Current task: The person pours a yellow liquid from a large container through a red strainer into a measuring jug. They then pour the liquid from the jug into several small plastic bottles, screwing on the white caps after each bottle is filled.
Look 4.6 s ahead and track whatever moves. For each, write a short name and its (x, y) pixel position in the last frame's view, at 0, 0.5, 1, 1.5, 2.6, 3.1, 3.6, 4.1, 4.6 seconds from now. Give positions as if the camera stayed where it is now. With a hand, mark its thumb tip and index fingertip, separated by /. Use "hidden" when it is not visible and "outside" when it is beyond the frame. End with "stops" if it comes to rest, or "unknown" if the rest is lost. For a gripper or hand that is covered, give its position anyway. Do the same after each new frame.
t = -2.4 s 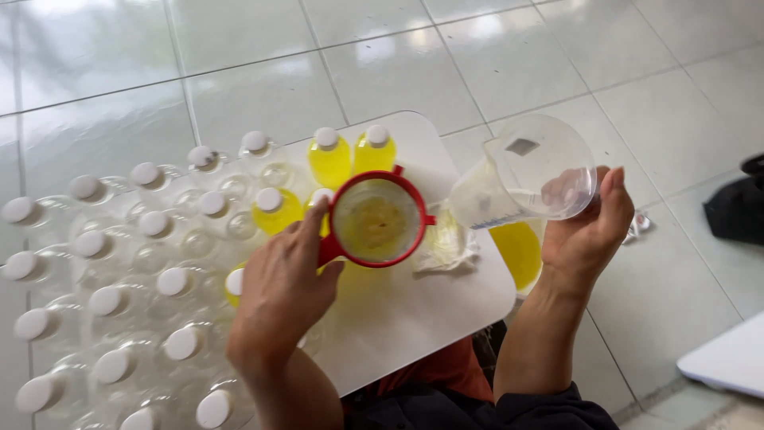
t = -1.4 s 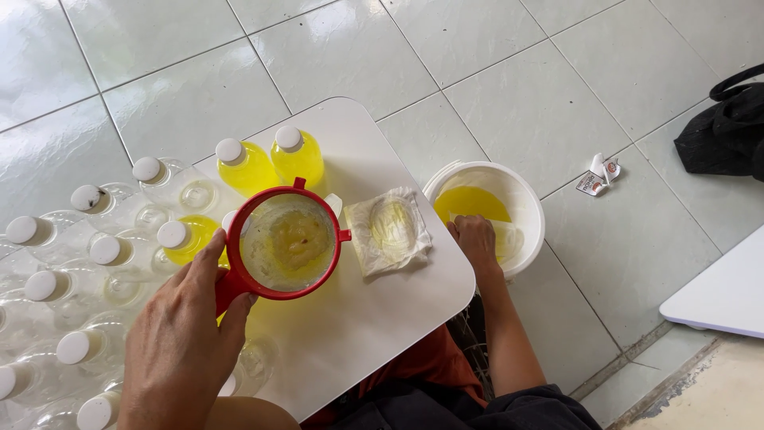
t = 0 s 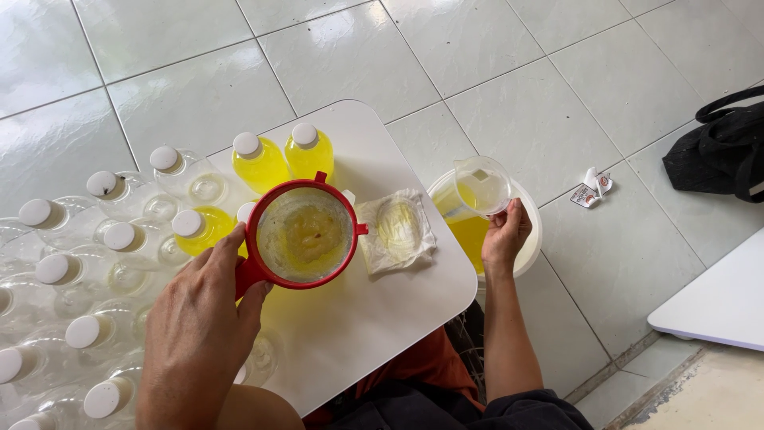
tall clear measuring jug: (473, 190) (493, 199) (538, 186) (464, 189) (389, 201) (368, 207) (369, 205) (365, 206) (353, 210)
left hand: (264, 289)/(237, 234) (268, 283)/(242, 229) (265, 279)/(243, 229) (268, 280)/(252, 228) (270, 279)/(253, 222) (270, 278)/(252, 220) stops
right hand: (516, 201)/(506, 214) (531, 208)/(522, 224) (618, 188)/(606, 207) (547, 131)/(540, 165) (428, 122)/(448, 180) (397, 132)/(426, 195) (392, 132)/(424, 191) (389, 135)/(420, 192) (376, 145)/(407, 202)

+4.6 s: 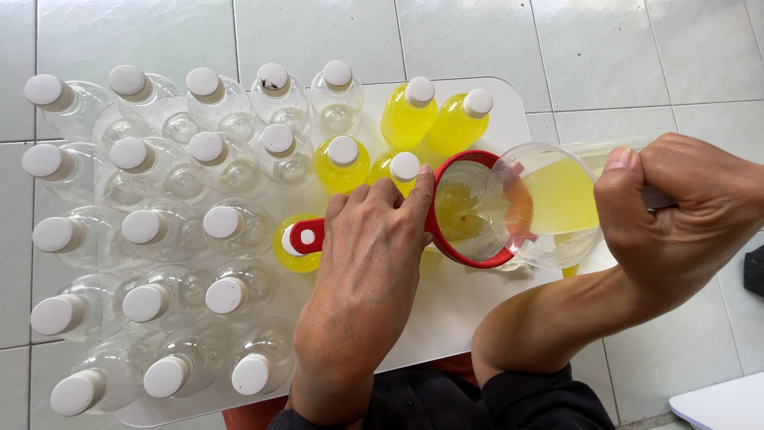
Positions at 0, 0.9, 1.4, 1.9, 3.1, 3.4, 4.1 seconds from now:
tall clear measuring jug: (554, 204) (553, 204) (555, 204) (558, 202) (572, 191) (577, 185) (608, 171)
right hand: (623, 148)/(644, 222) (607, 151)/(641, 224) (599, 156)/(638, 224) (594, 162)/(632, 227) (554, 170)/(586, 226) (537, 172)/(566, 226) (757, 144)/(702, 193)

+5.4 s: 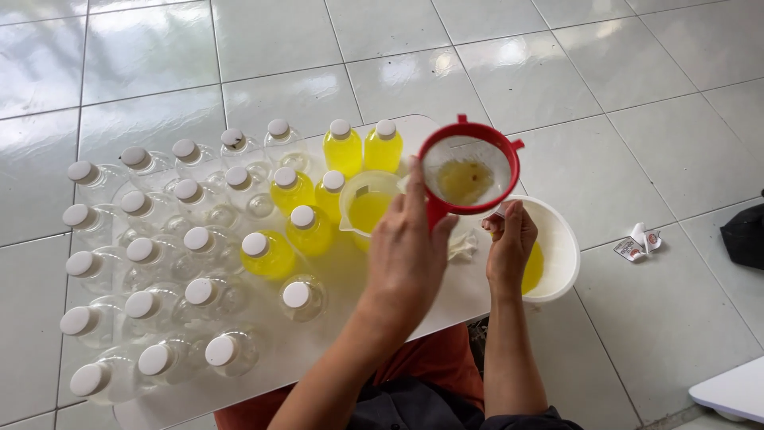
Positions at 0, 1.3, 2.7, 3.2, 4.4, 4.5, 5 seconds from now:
red strainer: (467, 171) (486, 183) stops
tall clear measuring jug: (475, 205) (452, 204) stops
small clear plastic bottle: (303, 299) (303, 299) (337, 300) (349, 310) (351, 278) (355, 280) (359, 292)
white bottle cap: (296, 294) (296, 294) (326, 296) (353, 297) hidden hidden hidden
left hand: (453, 223)/(413, 159) (431, 282)/(406, 231) (370, 320)/(335, 272) (372, 338)/(351, 282) (375, 299)/(348, 250) (378, 303)/(355, 252) (373, 323)/(362, 273)
right hand: (519, 201)/(492, 216) (449, 308)/(450, 297) (342, 311)/(322, 313) (369, 312)/(343, 318) (417, 236)/(413, 208) (420, 225)/(411, 199) (431, 185)/(407, 179)

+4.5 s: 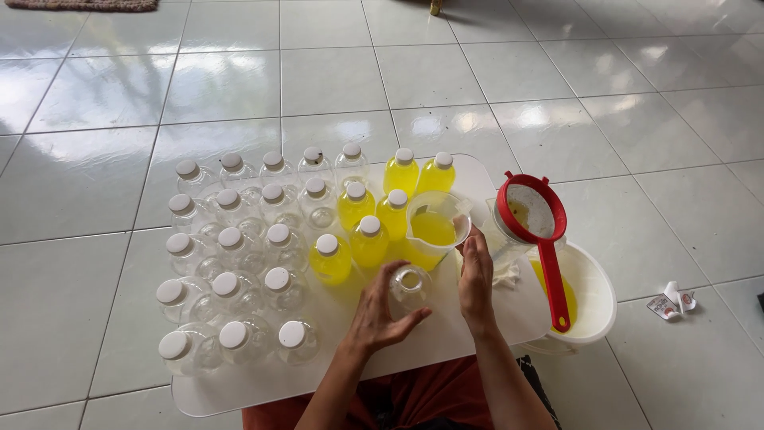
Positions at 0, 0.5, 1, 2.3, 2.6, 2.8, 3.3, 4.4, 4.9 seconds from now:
small translucent measuring jug: (434, 227) (430, 227) (435, 219) (427, 225) (426, 225) (424, 225) (420, 226) stops
small clear plastic bottle: (408, 288) (412, 297) (393, 272) stops
left hand: (430, 310)/(409, 263) (426, 328)/(416, 281) (417, 288)/(384, 250) stops
right hand: (472, 241)/(461, 219) (479, 208)/(455, 203) (481, 196)/(448, 186) (467, 213)/(453, 185) (469, 215)/(453, 186) (468, 217)/(451, 188) (466, 220)/(445, 188) (461, 223)/(441, 190) (462, 224)/(443, 190)

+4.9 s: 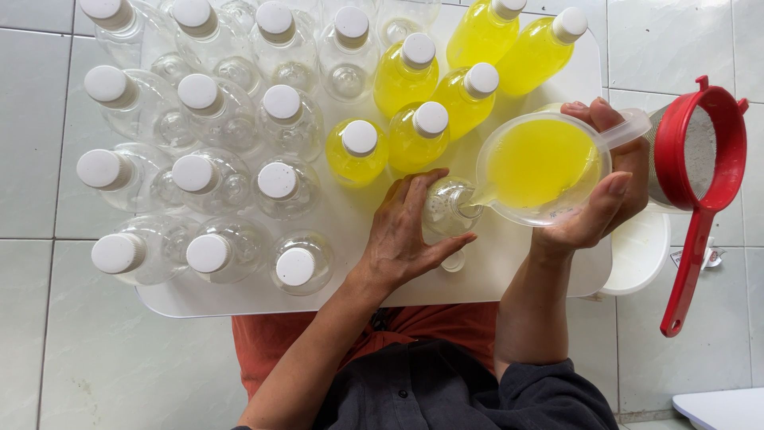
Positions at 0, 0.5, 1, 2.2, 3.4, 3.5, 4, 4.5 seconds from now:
left hand: (473, 236)/(444, 171) (472, 236)/(444, 171) (474, 237)/(445, 171) (475, 237)/(448, 171) (478, 239)/(446, 171) (461, 239)/(444, 173) (463, 240)/(438, 176) (457, 238)/(438, 177)

